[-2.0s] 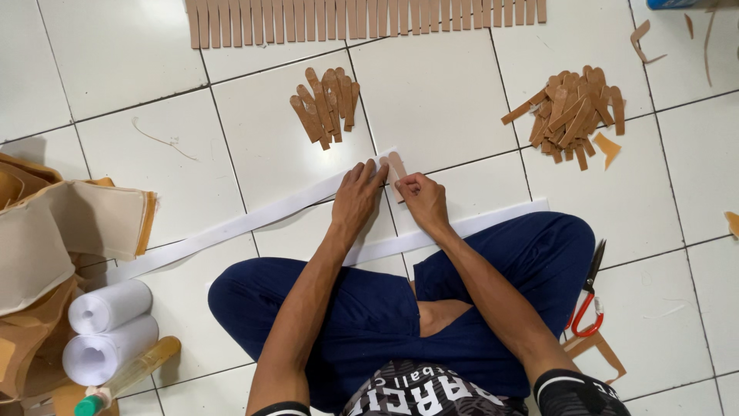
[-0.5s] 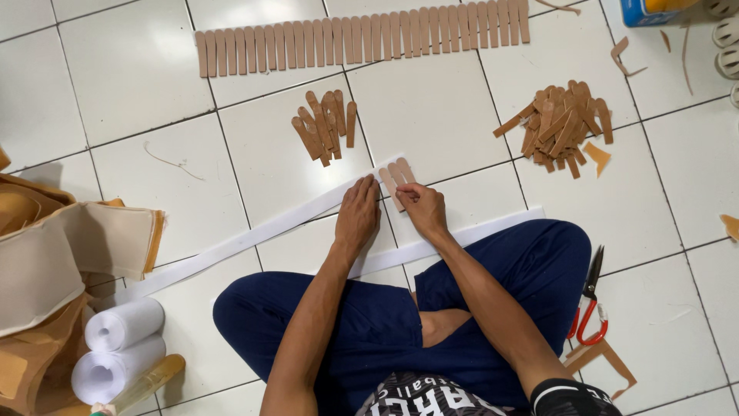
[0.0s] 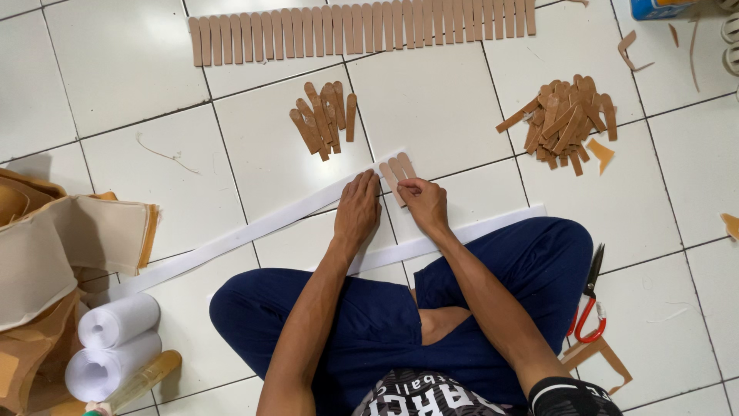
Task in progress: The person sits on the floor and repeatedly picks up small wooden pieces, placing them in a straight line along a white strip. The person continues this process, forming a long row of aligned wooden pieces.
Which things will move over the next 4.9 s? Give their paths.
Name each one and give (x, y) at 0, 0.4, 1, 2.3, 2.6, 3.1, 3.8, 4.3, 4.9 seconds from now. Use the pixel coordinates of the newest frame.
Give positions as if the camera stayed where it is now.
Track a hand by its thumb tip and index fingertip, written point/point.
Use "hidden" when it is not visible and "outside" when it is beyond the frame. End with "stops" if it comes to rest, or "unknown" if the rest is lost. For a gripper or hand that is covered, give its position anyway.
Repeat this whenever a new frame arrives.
flat brown stick 2: (391, 183) (390, 177) hidden (409, 179) stops
flat brown stick 3: (351, 117) (351, 117) (351, 117) (388, 185) (390, 184) (390, 182) hidden hidden (404, 176)
flat brown stick 4: hidden hidden hidden hidden hidden hidden hidden (350, 114) (424, 186)
left hand: (374, 200)/(375, 175) (380, 200)/(386, 171) (382, 198)/(382, 172) (375, 203)/(373, 173) (374, 202)/(373, 175) (376, 204)/(377, 171) (385, 204)/(383, 181) (391, 201)/(386, 172) (373, 183)/(375, 171)
right hand: (399, 187)/(400, 184) (399, 185)/(402, 187) (376, 129)/(379, 113) (400, 195)/(400, 189) (399, 194)/(400, 190) (400, 193)/(401, 189) (361, 149)/(365, 133) (343, 117)/(352, 115) (428, 182)/(430, 175)

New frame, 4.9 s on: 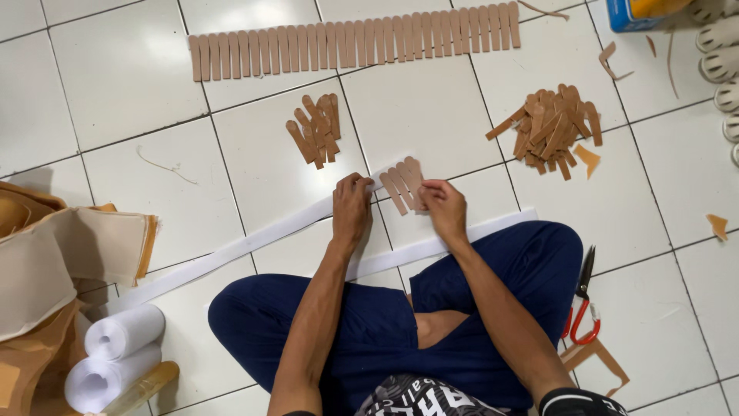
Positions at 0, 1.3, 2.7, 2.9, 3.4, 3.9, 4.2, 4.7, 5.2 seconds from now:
long white strip: (254, 240) (261, 239) (264, 232) (264, 232) (265, 230) (265, 231) (263, 232) (270, 233) (278, 231)
flat brown stick 4: (418, 194) (384, 199) hidden hidden (390, 180) stops
flat brown stick 5: hidden hidden (346, 130) (369, 127) (382, 191) (380, 192) (380, 193) hidden hidden
left hand: (368, 193)/(370, 180) (374, 204)/(376, 184) (374, 206)/(370, 183) (377, 204)/(372, 180) (373, 204)/(368, 181) (371, 206)/(367, 186) (373, 206)/(370, 180) (379, 210)/(375, 180) (383, 209)/(379, 183)
right hand: (421, 190)/(423, 184) (381, 189)/(389, 192) (356, 134)/(360, 127) (376, 132)/(377, 131) (389, 188)/(390, 185) (384, 192)/(387, 189) (384, 191)/(386, 188) (350, 134)/(360, 126) (342, 128)/(350, 125)

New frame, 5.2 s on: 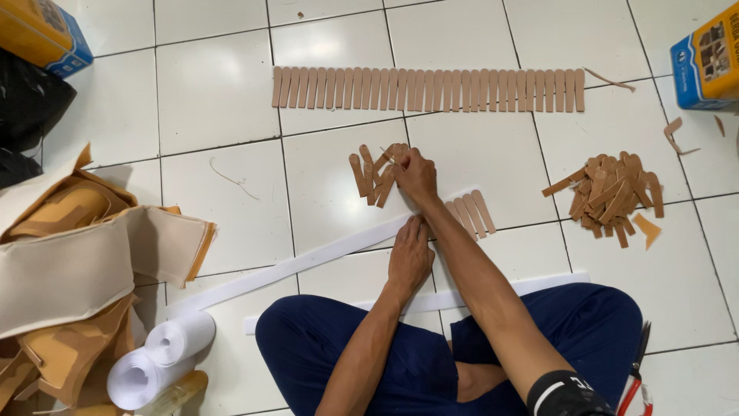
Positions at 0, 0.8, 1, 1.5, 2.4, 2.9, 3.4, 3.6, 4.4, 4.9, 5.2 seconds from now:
long white strip: (321, 255) (319, 251) (317, 252) (320, 251) (328, 253) (328, 253) (326, 250) (325, 251) (335, 251) (336, 253) (341, 253)
flat brown stick 6: (398, 158) (453, 247) (455, 248) (459, 246) hidden hidden (488, 239) stops
flat brown stick 7: hidden hidden hidden hidden (384, 188) (398, 188) (479, 234) (453, 242) (431, 234) stops
right hand: (395, 165)/(402, 163) (434, 233)/(435, 228) (430, 234)/(431, 229) (429, 235)/(430, 232) (380, 179)/(391, 169) (402, 172)/(406, 172) (482, 223)/(483, 213) (456, 231)/(455, 224) (431, 230)/(440, 230) (432, 228)/(443, 231) (398, 180)/(408, 170)

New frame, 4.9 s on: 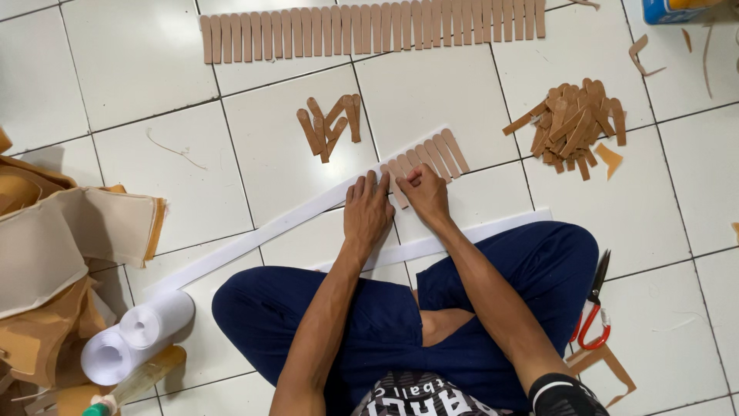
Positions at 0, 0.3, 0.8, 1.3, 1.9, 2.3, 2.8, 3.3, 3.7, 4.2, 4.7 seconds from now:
long white strip: (300, 215) (305, 215) (305, 215) (306, 209) (306, 209) (310, 207) (312, 198) (311, 200) (313, 201) (313, 203) (324, 203)
flat brown stick 7: (395, 187) (400, 186) (409, 183) (418, 179) stops
flat brown stick 8: (353, 119) (356, 118) (415, 124) (397, 186) (396, 188) (400, 185) (405, 181) (411, 176) stops
flat brown stick 9: hidden hidden (354, 115) (354, 115) (354, 115) (354, 115) (404, 115) (396, 189) (395, 189) hidden hidden
right hand: (398, 179)/(409, 181) (358, 131)/(367, 119) (422, 131)/(421, 127) (402, 185)/(404, 180) (399, 183)/(402, 181) (354, 140)/(356, 115) (402, 125)/(407, 116) (399, 188)/(400, 182) (398, 187)/(399, 184) (372, 164)/(378, 152) (342, 155)/(340, 139)

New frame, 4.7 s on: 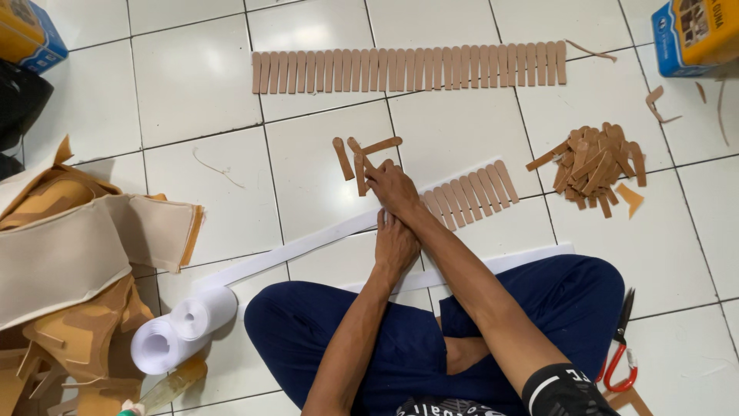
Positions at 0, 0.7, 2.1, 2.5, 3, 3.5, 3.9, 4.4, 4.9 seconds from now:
long white strip: (348, 228) (350, 223) (351, 226) (357, 224) (355, 224) (355, 222) (359, 222) (366, 220) (367, 219)
flat brown stick 10: (372, 176) (461, 175) (420, 219) (423, 215) (427, 210) (432, 205) stops
flat brown stick 11: (382, 146) (382, 146) (382, 146) (388, 149) (439, 183) (421, 222) (422, 220) hidden hidden
left hand: (418, 231)/(415, 205) (412, 229)/(407, 201) (410, 230)/(409, 203) (412, 234)/(407, 208) (412, 232)/(408, 205) (403, 227)/(402, 207) (405, 229)/(406, 205) (417, 230)/(416, 206) (426, 230)/(420, 204)
right hand: (367, 184)/(366, 169) (459, 177)/(454, 178) (417, 205)/(425, 205) (370, 160)/(379, 149) (439, 184)/(441, 176) (421, 220)/(421, 216) (422, 218)/(423, 215) (372, 183)/(378, 174) (361, 173)/(375, 164)

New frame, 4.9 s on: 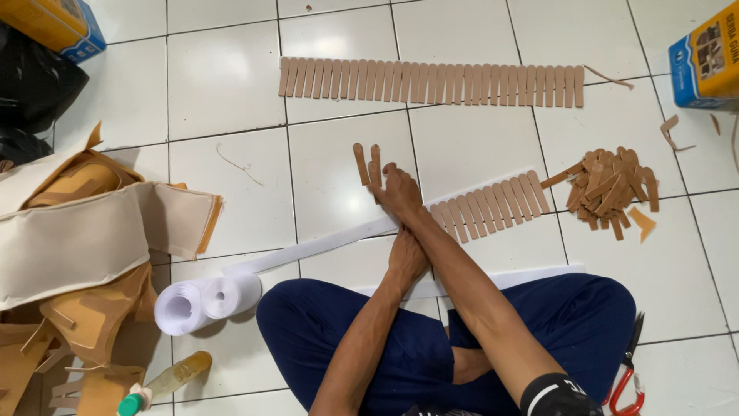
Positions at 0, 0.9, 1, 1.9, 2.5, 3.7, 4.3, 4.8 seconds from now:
flat brown stick 12: (376, 185) (431, 235) (425, 230) (428, 233) hidden (425, 213) hidden hidden
flat brown stick 13: (375, 162) (375, 162) (375, 162) (375, 162) (398, 162) (421, 228) (422, 230) hidden
left hand: (436, 242)/(432, 216) (407, 231)/(412, 216) (405, 233)/(409, 218) (415, 237)/(422, 217) (421, 239)/(416, 216) (408, 238)/(406, 214) (412, 242)/(414, 214) (427, 240)/(420, 214)
right hand: (376, 181)/(390, 173) (432, 232)/(433, 228) (428, 235)/(429, 230) (430, 222)/(436, 227) (395, 173)/(401, 171) (425, 230)/(426, 227) (426, 224)/(432, 227) (357, 157)/(369, 154)

